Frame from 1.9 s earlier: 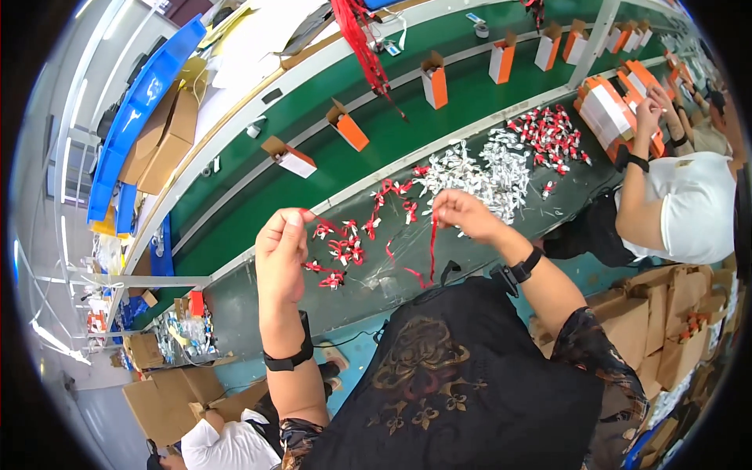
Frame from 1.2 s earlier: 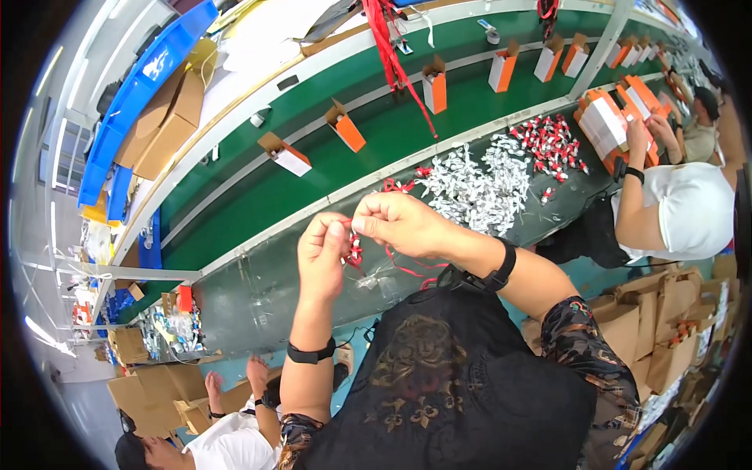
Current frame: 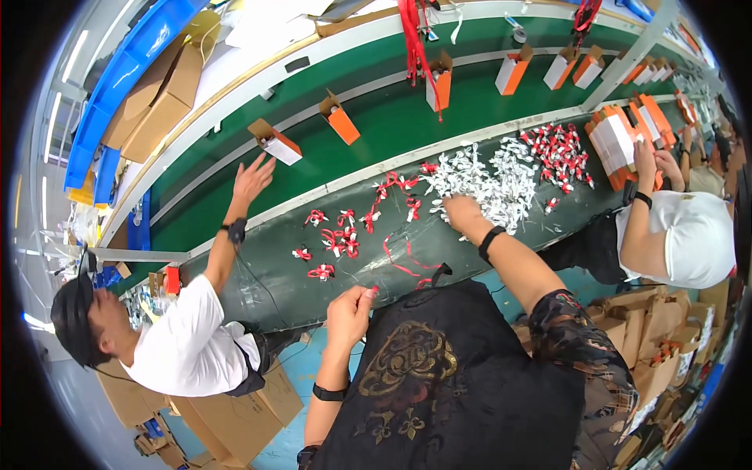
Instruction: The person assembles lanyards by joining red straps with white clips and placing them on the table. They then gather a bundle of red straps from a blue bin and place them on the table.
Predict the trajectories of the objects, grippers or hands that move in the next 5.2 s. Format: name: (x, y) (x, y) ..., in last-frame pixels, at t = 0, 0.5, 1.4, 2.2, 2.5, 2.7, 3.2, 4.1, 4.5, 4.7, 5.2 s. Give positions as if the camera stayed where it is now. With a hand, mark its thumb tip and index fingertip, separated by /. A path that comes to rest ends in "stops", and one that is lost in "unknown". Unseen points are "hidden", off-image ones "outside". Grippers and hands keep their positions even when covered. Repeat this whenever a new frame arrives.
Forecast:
red lanyard strap: (374, 290) (408, 271) (405, 244) (395, 283) (390, 212) (390, 244) (385, 208) (406, 222) (562, 89) hidden hidden
small white clip: hidden (424, 215) (375, 211) (391, 305) (385, 276) (381, 258) hidden hidden hidden hidden hidden
left hand: (369, 292)/(368, 296) (393, 274)/(388, 278) (373, 225)/(404, 219) (386, 257)/(382, 259) (386, 228)/(389, 217) (386, 230)/(388, 225) (376, 212)/(387, 209) (397, 226)/(400, 220) (351, 241)/(356, 242) (335, 251)/(343, 253) (336, 269)/(340, 270)
right hand: (451, 211)/(449, 205) (437, 214)/(429, 208) (398, 218)/(403, 218) (410, 291)/(409, 292) (401, 227)/(400, 215) (403, 257)/(400, 252) (398, 230)/(391, 213) (417, 221)/(414, 214) (564, 91)/(571, 93) (581, 71)/(584, 74) (566, 71)/(568, 72)

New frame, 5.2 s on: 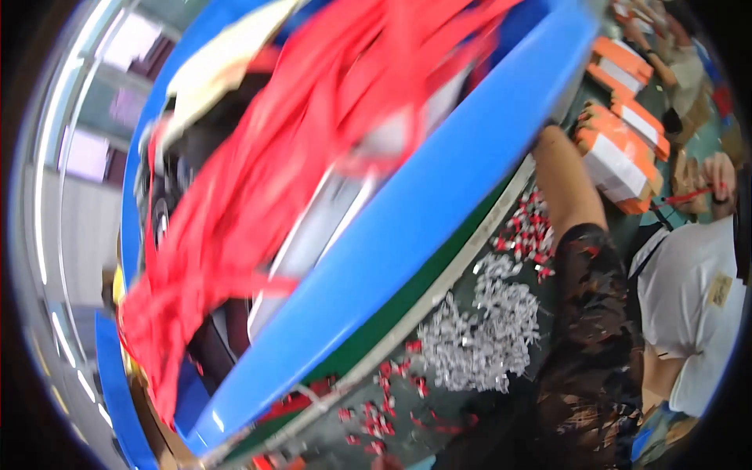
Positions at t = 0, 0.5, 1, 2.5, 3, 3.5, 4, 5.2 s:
red lanyard strap: (432, 423) (432, 423) (454, 414) (422, 456) (425, 459) (427, 467) outside outside
small white clip: hidden hidden hidden hidden hidden (403, 461) outside hidden
left hand: (380, 454)/(384, 449) (406, 466)/(411, 461) (417, 462)/(416, 457) (418, 468)/(417, 467) outside outside outside outside
right hand: (503, 93)/(506, 90) (507, 106)/(518, 90) (472, 410)/(465, 398) (474, 392)/(473, 380) (472, 337)/(470, 329) (418, 468)/(413, 455) outside outside

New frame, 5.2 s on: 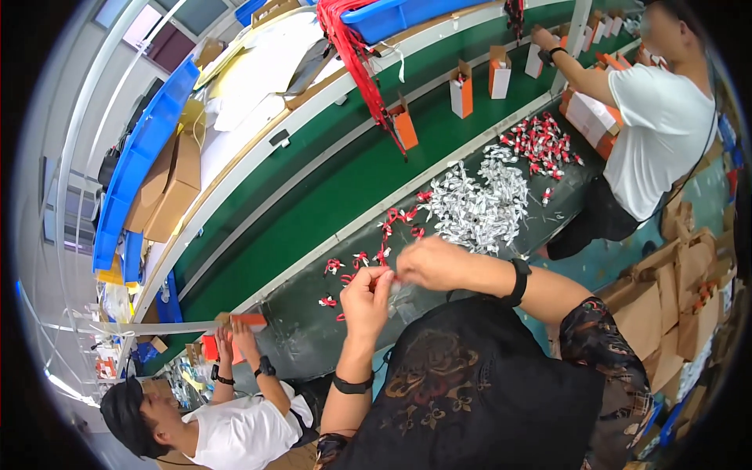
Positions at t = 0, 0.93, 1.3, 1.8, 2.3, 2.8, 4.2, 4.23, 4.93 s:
red lanyard strap: (395, 278) (370, 312) (372, 265) (377, 277) (386, 265) (394, 253) (470, 140) (484, 123) hidden
small white clip: hidden (356, 312) (376, 262) (365, 283) hidden hidden (471, 131) (486, 116) hidden
left hand: (380, 272)/(380, 276) (372, 285)/(376, 290) (379, 278)/(379, 275) (369, 265)/(373, 262) (391, 263)/(399, 255) (383, 260)/(392, 259) (434, 235)/(426, 223) (427, 243)/(419, 232) (391, 302)/(387, 298)
right hand: (403, 274)/(401, 268) (376, 315)/(376, 312) (391, 276)/(392, 272) (383, 279)/(384, 275) (400, 267)/(397, 257) (403, 278)/(396, 261) (468, 138)/(467, 138) (477, 125)/(476, 125) (545, 25)/(550, 21)

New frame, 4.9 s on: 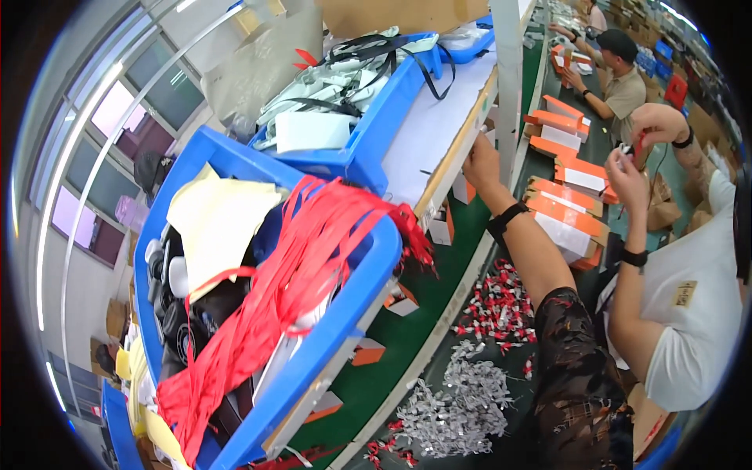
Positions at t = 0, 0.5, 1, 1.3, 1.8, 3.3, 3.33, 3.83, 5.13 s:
bundle of red straps: (270, 300) (270, 300) (270, 300) (270, 300) (270, 300) (270, 300) (270, 300) (246, 284) (242, 274)
right hand: (463, 144)/(468, 134) (473, 264)/(475, 259) (479, 469)/(475, 463) outside/(443, 467) (470, 446)/(458, 441) (309, 281)/(252, 200) (307, 291)/(254, 212) (305, 291)/(285, 236) (262, 250)/(250, 249)

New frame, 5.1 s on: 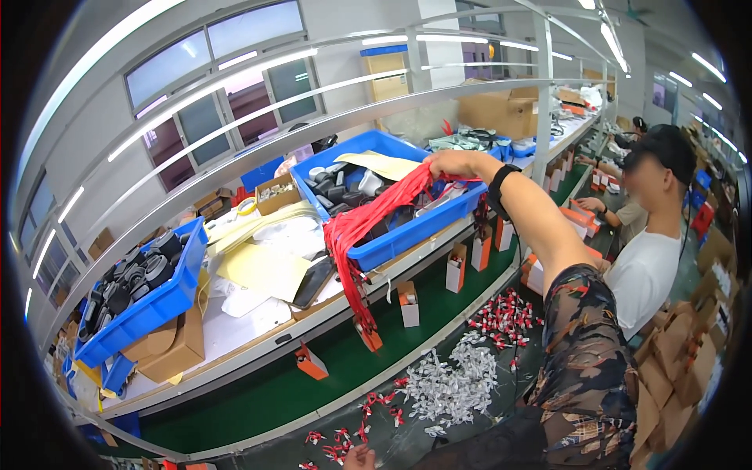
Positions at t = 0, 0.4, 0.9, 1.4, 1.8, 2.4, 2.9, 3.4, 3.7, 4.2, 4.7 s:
bundle of red straps: (382, 206) (386, 202) (399, 189) (425, 164) (494, 155) (405, 313) outside outside outside (386, 445) outside
left hand: (369, 453)/(362, 448) (380, 265)/(360, 228) (373, 198)/(370, 193) (416, 189)/(403, 187) (482, 196)/(469, 197) (402, 396)/(443, 381) outside outside outside outside/(388, 460) (400, 433)/(399, 415)
right hand: (433, 180)/(423, 180) (437, 180)/(425, 183) (430, 193)/(422, 194) (434, 147)/(425, 139) (484, 128)/(473, 105) (486, 355)/(482, 349) outside outside outside (379, 443)/(379, 444) outside

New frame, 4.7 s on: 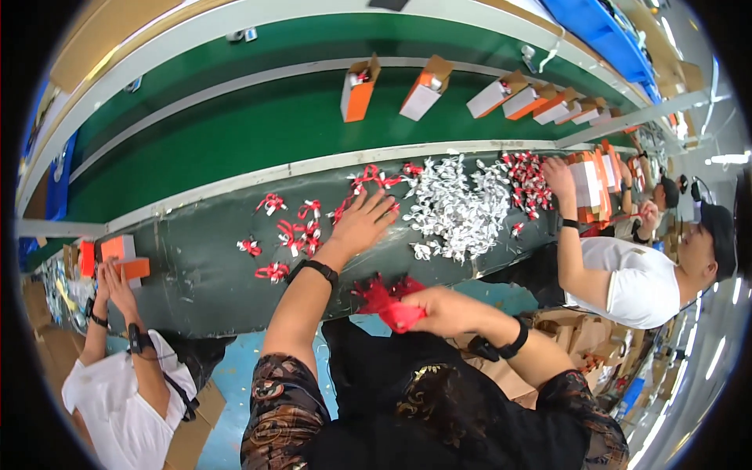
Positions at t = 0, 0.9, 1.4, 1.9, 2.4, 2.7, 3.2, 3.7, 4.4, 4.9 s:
bundle of red straps: (394, 305) (387, 302) (369, 278) (394, 302) (380, 230) (382, 231) (382, 231) (382, 231) (381, 240) (380, 224)
left hand: (382, 234)/(394, 212) (367, 208)/(357, 179) (356, 215)/(337, 179) (378, 278)/(416, 288) (360, 256)/(342, 247) (364, 297)/(340, 280) (352, 283)/(348, 280) (352, 280)/(326, 273) (357, 281)/(350, 285) (337, 243)/(337, 246)
right hand: (405, 327)/(401, 319) (391, 328)/(392, 318) (377, 297)/(379, 292) (397, 312)/(395, 311) (372, 189)/(375, 175) (415, 226)/(418, 213) (430, 312)/(432, 307) (412, 274)/(408, 266) (364, 191)/(359, 188) (391, 178)/(389, 171)

